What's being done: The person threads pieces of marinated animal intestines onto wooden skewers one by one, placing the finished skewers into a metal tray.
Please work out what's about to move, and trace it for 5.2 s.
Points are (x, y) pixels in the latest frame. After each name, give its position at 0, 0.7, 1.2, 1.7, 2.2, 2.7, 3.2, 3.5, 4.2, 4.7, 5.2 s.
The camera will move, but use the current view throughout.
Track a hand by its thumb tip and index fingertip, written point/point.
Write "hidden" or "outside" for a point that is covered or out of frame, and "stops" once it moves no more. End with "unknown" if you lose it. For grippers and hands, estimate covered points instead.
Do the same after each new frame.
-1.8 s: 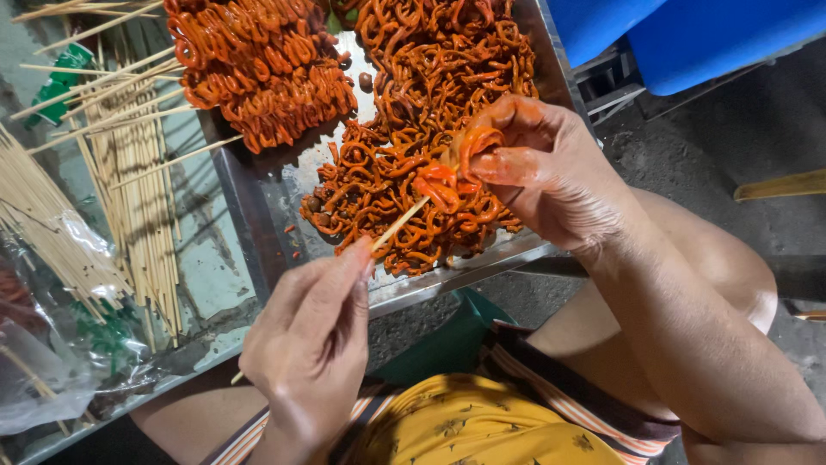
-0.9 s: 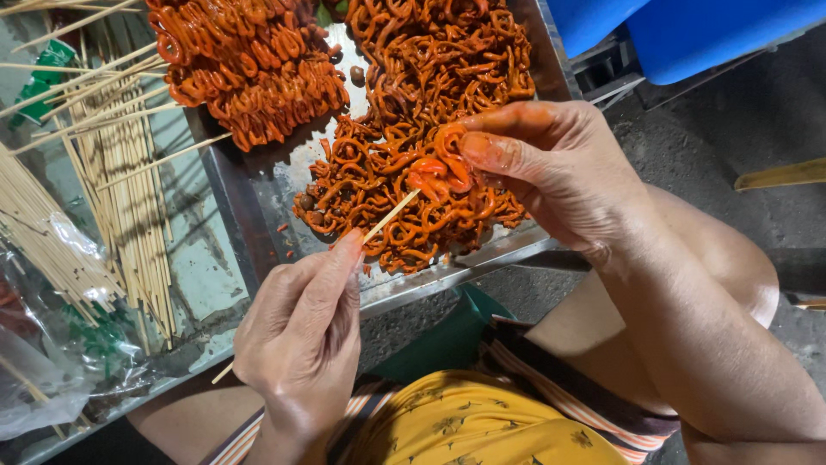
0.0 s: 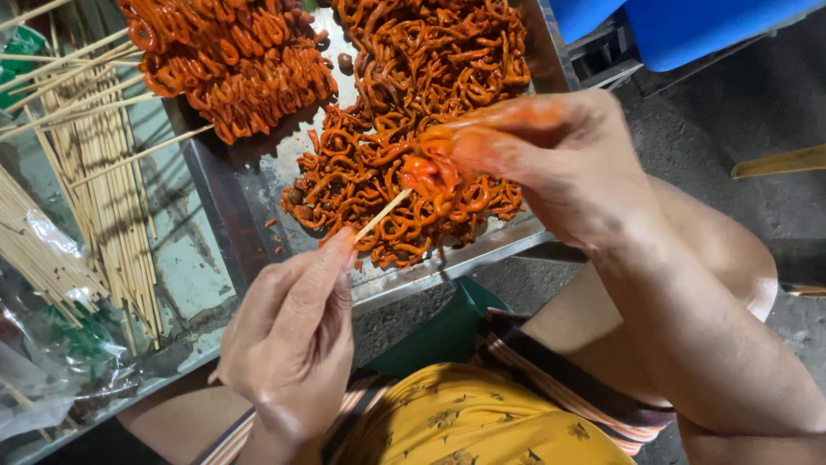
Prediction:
wooden skewer: (359, 235) (367, 241) (374, 229) (315, 230) (351, 238) (356, 237) (341, 231) (354, 232) (353, 236) (363, 230) (364, 232)
marinated intestine piece: (432, 167) (428, 169) (417, 174) (375, 165) (415, 172) (424, 169) (409, 161) (419, 165) (417, 172) (413, 172) (415, 165)
left hand: (338, 257)/(332, 235) (353, 265)/(347, 242) (361, 252)/(356, 228) (310, 248)/(291, 229) (344, 257)/(333, 235) (343, 258)/(332, 237) (330, 256)/(319, 230) (339, 260)/(333, 232) (337, 257)/(331, 235) (352, 255)/(345, 230) (352, 254)/(345, 232)
right hand: (475, 152)/(464, 124) (458, 162)/(450, 126) (442, 169)/(431, 135) (467, 177)/(455, 153) (480, 129)/(474, 107) (480, 135)/(471, 111) (475, 132)/(453, 110) (466, 130)/(455, 113) (473, 148)/(462, 127) (452, 166)/(437, 129) (454, 127)/(446, 102)

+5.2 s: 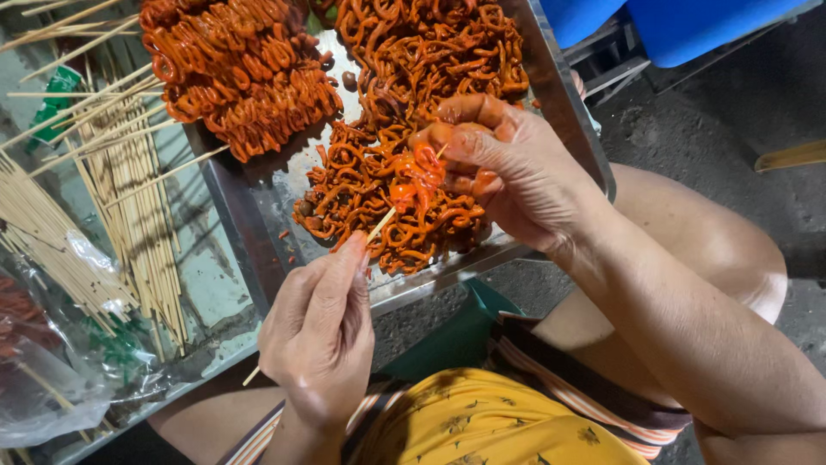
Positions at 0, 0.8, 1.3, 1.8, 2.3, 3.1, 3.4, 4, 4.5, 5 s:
wooden skewer: (370, 236) (364, 235) (360, 237) (356, 236) (359, 241) (353, 240) (351, 241) (366, 241) (372, 232) (387, 230)
marinated intestine piece: (418, 173) (416, 171) (416, 168) (408, 172) (412, 177) (406, 172) (404, 171) (415, 177) (444, 137) (391, 215)
left hand: (360, 257)/(351, 237) (354, 259)/(345, 236) (352, 259)/(340, 236) (345, 259)/(336, 236) (352, 259)/(340, 239) (347, 258)/(335, 237) (341, 261)/(331, 237) (360, 257)/(347, 238) (362, 261)/(358, 233) (376, 250)/(366, 239)
right hand: (452, 136)/(445, 113) (460, 142)/(453, 112) (463, 138)/(450, 114) (457, 148)/(449, 128) (470, 115)/(426, 110) (460, 146)/(453, 121) (461, 151)/(457, 123) (460, 130)/(435, 117) (475, 112)/(451, 84) (411, 199)/(384, 191)

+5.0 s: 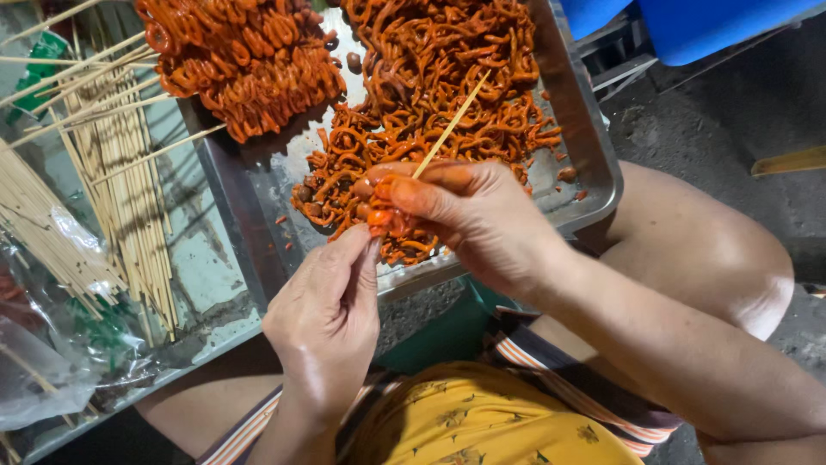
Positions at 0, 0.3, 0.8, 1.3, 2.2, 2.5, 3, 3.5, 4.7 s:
wooden skewer: (385, 222) (384, 218) (388, 214) (376, 202) (278, 203) (270, 203) (275, 206) (283, 204) (327, 220)
marinated intestine piece: (388, 207) (390, 202) (396, 196) (384, 187) (287, 189) (279, 186) (283, 189) (292, 189) (339, 209)
marinated intestine piece: hidden hidden hidden hidden (443, 166) (441, 157) (427, 154) (443, 153) (453, 134)
left hand: (373, 243)/(363, 231) (368, 242)/(356, 236) (373, 242)/(362, 234) (362, 235)/(352, 223) (271, 232)/(253, 228) (263, 227)/(249, 230) (267, 232)/(254, 229) (276, 231)/(258, 227) (310, 247)/(297, 235)
right hand: (411, 191)/(382, 181) (405, 230)/(383, 156) (402, 206)/(401, 171) (412, 189)/(399, 155) (455, 167)/(447, 158) (458, 136)/(445, 137) (448, 168)/(429, 132) (462, 167)/(440, 115) (465, 105)/(445, 100)

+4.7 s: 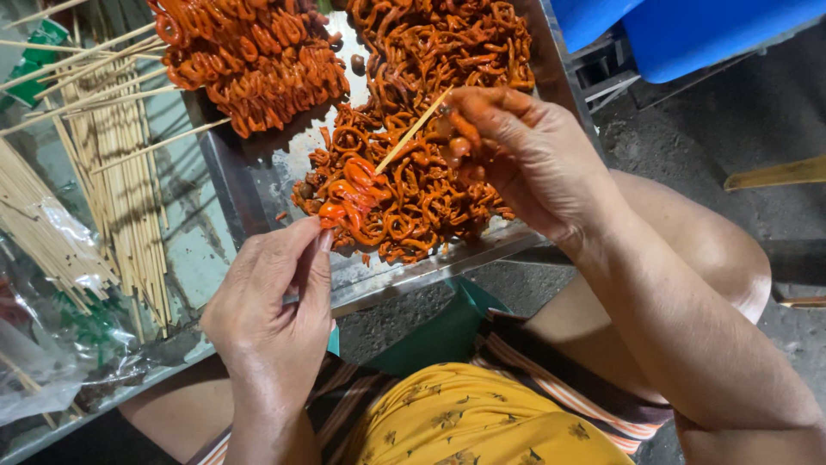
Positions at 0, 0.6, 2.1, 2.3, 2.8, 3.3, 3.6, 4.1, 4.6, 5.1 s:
wooden skewer: (341, 211) (347, 218) (360, 225) (359, 222) (357, 220) (353, 219) (359, 225) (368, 225) (336, 210) (357, 217)
marinated intestine piece: (352, 200) (360, 207) (369, 212) (366, 208) (368, 208) (365, 209) (371, 212) (380, 213) (346, 200) (371, 206)
marinated intestine piece: (465, 132) (473, 127) (451, 143) (440, 134) (453, 123) (442, 128) (458, 130) (474, 130) (417, 105) (455, 102)
left hand: (322, 236)/(311, 224) (328, 245)/(316, 232) (344, 264)/(335, 236) (342, 257)/(333, 228) (340, 250)/(331, 232) (340, 251)/(329, 232) (346, 253)/(335, 238) (348, 258)/(344, 237) (321, 240)/(307, 224) (344, 246)/(332, 229)
right hand: (479, 103)/(458, 98) (490, 100)/(468, 81) (463, 119)/(449, 110) (455, 137)/(446, 87) (514, 73)/(500, 70) (490, 105)/(491, 67) (458, 133)/(457, 98) (490, 117)/(499, 101) (474, 171)/(470, 158) (500, 99)/(464, 83)

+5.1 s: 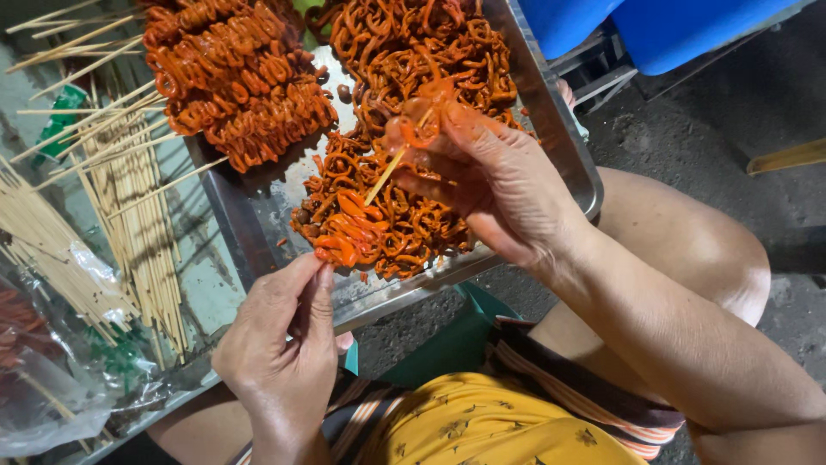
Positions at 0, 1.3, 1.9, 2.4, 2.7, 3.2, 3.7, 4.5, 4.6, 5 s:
wooden skewer: (336, 243) (318, 255) (322, 253) (322, 251) (317, 250) (318, 253) (315, 250) (338, 246) stops
marinated intestine piece: (348, 231) (329, 243) (335, 243) (332, 240) (326, 241) (329, 244) (325, 242) (350, 235) stops
marinated intestine piece: (418, 125) (414, 139) (419, 154) (419, 150) (413, 150) (418, 152) (413, 154) (408, 148) (407, 144) (415, 138)
left hand: (326, 271)/(313, 256) (299, 279)/(288, 257) (299, 284)/(285, 266) (302, 279)/(287, 263) (297, 282)/(281, 267) (299, 286)/(281, 274) (295, 275)/(278, 262) (325, 269)/(309, 259) (326, 273)/(313, 258) (328, 267)/(315, 254)
right hand: (458, 119)/(427, 106) (452, 140)/(443, 119) (459, 97)/(455, 108) (456, 129)/(433, 110) (454, 131)/(447, 113) (454, 137)/(446, 113) (441, 156)/(430, 130) (450, 144)/(429, 154) (452, 132)/(433, 127) (457, 133)/(443, 114)

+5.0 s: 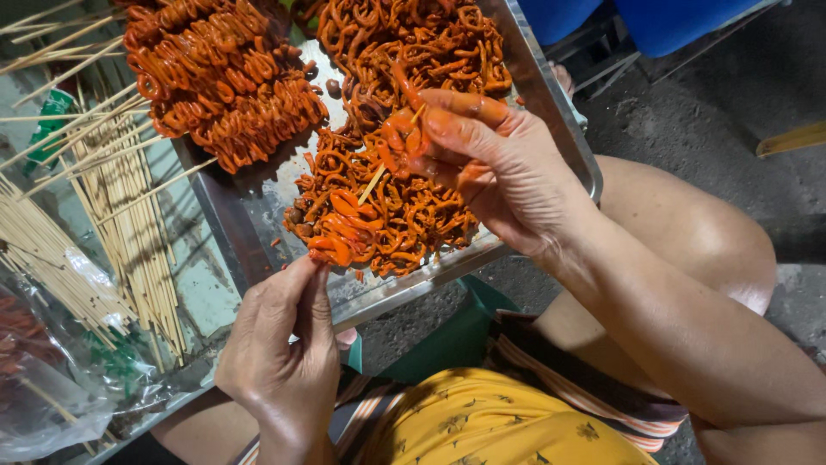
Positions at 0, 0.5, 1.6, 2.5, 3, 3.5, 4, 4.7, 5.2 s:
wooden skewer: (332, 243) (330, 246) (331, 259) (319, 252) (318, 253) (326, 251) (339, 242) (347, 226) (352, 225)
marinated intestine piece: (343, 231) (342, 233) (345, 252) (329, 242) (329, 241) (337, 240) (349, 229) (355, 219) (360, 222)
marinated intestine piece: (407, 130) (412, 134) (423, 173) (410, 146) (406, 143) (404, 147) (403, 145) (381, 170) (387, 167)
left hand: (319, 265)/(305, 253) (321, 274)/(304, 260) (310, 287)/(295, 275) (301, 278)/(285, 269) (303, 274)/(285, 264) (309, 275)/(293, 265) (326, 271)/(313, 256) (337, 259)/(321, 245) (340, 254)/(328, 244)
right hand: (449, 125)/(436, 105) (458, 109)/(447, 90) (452, 98)/(427, 110) (454, 112)/(442, 98) (447, 116)/(434, 97) (444, 134)/(431, 110) (438, 125)/(414, 106) (406, 153)/(394, 143) (396, 174)/(381, 153)

